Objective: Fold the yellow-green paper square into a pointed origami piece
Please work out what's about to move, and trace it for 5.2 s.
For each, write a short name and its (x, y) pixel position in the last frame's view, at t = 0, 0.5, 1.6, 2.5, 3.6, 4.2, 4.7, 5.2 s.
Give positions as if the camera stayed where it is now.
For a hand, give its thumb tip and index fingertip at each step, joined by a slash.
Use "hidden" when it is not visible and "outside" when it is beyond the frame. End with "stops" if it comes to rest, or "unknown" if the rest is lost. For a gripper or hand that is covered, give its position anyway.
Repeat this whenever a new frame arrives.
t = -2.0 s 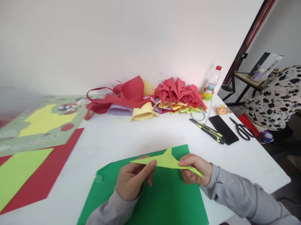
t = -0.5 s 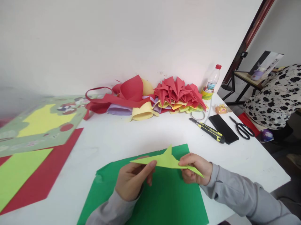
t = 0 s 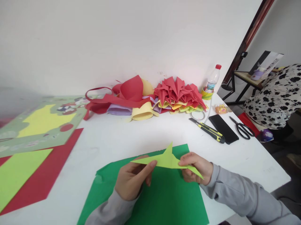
yellow-green pointed origami piece: (167, 160) (167, 160) (166, 161) (165, 167) (159, 163) (156, 161) (157, 172) (160, 181)
left hand: (155, 161)/(145, 180) (155, 160)/(145, 180) (155, 161)/(153, 160) (159, 170)/(158, 157) unknown
right hand: (179, 166)/(185, 167) (178, 166)/(185, 168) (176, 166)/(183, 168) (178, 160)/(177, 168) (181, 174)/(177, 167) (178, 167)/(180, 165) (177, 168)/(178, 165) (176, 170)/(177, 165)

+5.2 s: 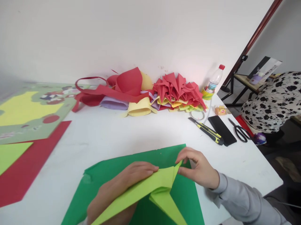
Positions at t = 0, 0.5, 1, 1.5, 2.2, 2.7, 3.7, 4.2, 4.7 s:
yellow-green pointed origami piece: (158, 184) (156, 166) (160, 167) (163, 166) (161, 162) (162, 164) (166, 167) (162, 173) (160, 172)
left hand: (150, 183)/(152, 174) (157, 166)/(156, 163) (165, 174)/(163, 160) (164, 176)/(163, 165) (158, 171)/(157, 163) (162, 179)/(161, 163) (171, 181)/(169, 169) (169, 183)/(167, 169) (162, 180)/(157, 168)
right hand: (174, 172)/(175, 166) (175, 170)/(176, 160) (170, 172)/(168, 161) (172, 174)/(171, 157) (176, 177)/(168, 164) (172, 175)/(170, 165) (166, 179)/(171, 157) (167, 188)/(168, 159) (169, 182)/(165, 171)

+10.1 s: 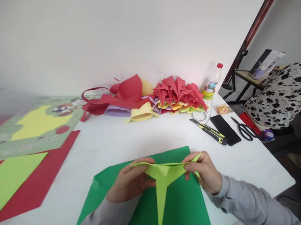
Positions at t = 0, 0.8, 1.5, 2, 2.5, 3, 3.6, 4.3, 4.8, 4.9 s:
yellow-green pointed origami piece: (163, 173) (167, 171) (164, 171) (164, 171) (165, 169) (165, 175) (163, 177) (170, 173) (171, 170) (171, 170)
right hand: (183, 169)/(182, 166) (181, 161)/(178, 162) (178, 166)/(176, 168) (178, 167)/(175, 168) (180, 162)/(175, 165) (176, 179)/(173, 178) outside/(162, 172) (171, 173)/(167, 166) (170, 171)/(169, 161) (170, 170)/(169, 161)

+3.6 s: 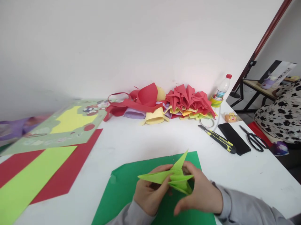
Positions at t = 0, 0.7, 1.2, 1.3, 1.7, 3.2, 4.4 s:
yellow-green pointed origami piece: (174, 178) (182, 175) (182, 172) (182, 172) (181, 173) (177, 174) (165, 168)
left hand: (174, 175)/(173, 169) (158, 168)/(160, 167) (158, 164)/(161, 164) (158, 164)/(161, 164) (162, 165)/(160, 175) (175, 172)/(171, 172) (172, 172)/(168, 168)
right hand: (175, 224)/(173, 174) (183, 175)/(178, 168) (181, 172)/(179, 164) (181, 172)/(179, 163) unknown

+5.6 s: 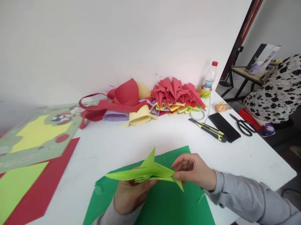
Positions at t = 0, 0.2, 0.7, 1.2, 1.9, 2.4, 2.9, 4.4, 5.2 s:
yellow-green pointed origami piece: (148, 173) (144, 184) (144, 189) (155, 195) (159, 178) (162, 169) (162, 166) (160, 169) (159, 172)
left hand: (155, 178)/(153, 169) (148, 183)/(147, 177) (145, 186)/(148, 180) unknown
right hand: (172, 180)/(172, 170) (174, 172)/(175, 173) (176, 168)/(170, 164) (172, 176)/(171, 165) (186, 181)/(177, 183) (178, 173)/(174, 171) (177, 181)/(173, 169) (185, 175)/(178, 179) (168, 179)/(171, 175)

